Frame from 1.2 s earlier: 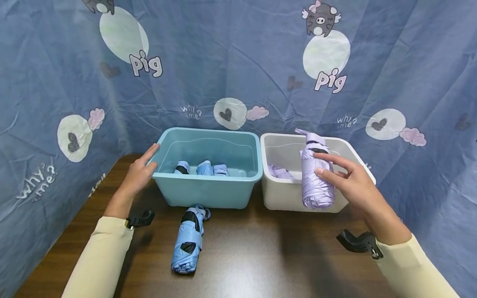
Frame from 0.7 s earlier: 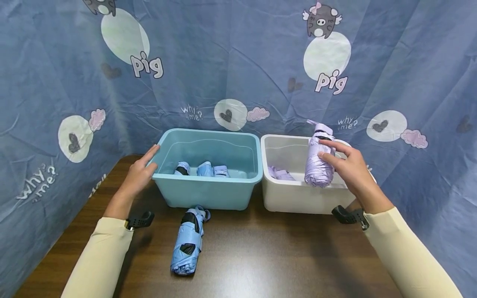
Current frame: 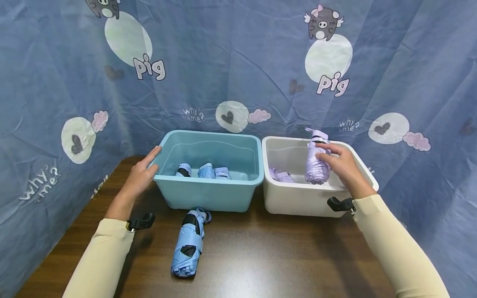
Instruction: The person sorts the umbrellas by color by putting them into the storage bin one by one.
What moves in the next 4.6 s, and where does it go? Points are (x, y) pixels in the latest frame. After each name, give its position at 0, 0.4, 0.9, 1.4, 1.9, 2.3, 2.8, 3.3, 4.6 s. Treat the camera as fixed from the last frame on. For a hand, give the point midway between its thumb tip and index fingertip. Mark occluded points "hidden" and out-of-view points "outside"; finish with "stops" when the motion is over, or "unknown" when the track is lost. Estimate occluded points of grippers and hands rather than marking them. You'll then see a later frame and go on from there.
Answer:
folded lavender umbrella: (317, 159) (315, 164) (315, 168) (316, 174) (314, 179) stops
right hand: (309, 149) (305, 154) (303, 163) (304, 172) (303, 167) (303, 166) (302, 160) (294, 160) (236, 182)

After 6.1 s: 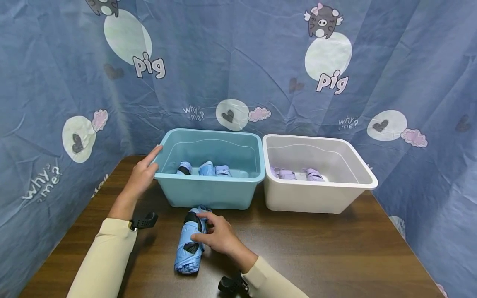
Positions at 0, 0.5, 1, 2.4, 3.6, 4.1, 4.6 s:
folded blue and black umbrella: (192, 241) (189, 241) (188, 241) (195, 242) (223, 235) (234, 219) (245, 186)
right hand: (188, 224) (182, 225) (178, 225) (182, 230) (211, 221) (222, 207) (233, 174)

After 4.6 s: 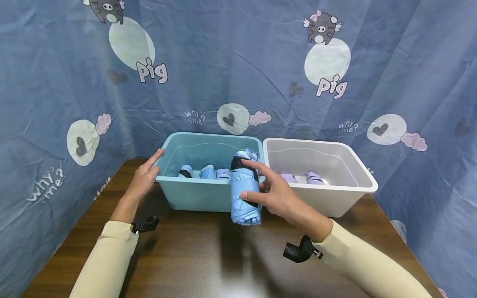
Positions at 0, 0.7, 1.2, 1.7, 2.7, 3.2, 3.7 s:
folded blue and black umbrella: (245, 189) (244, 155) (237, 155) (238, 163) (239, 174) stops
right hand: (234, 177) (236, 142) (228, 143) (228, 153) (228, 158) (229, 157) (230, 149)

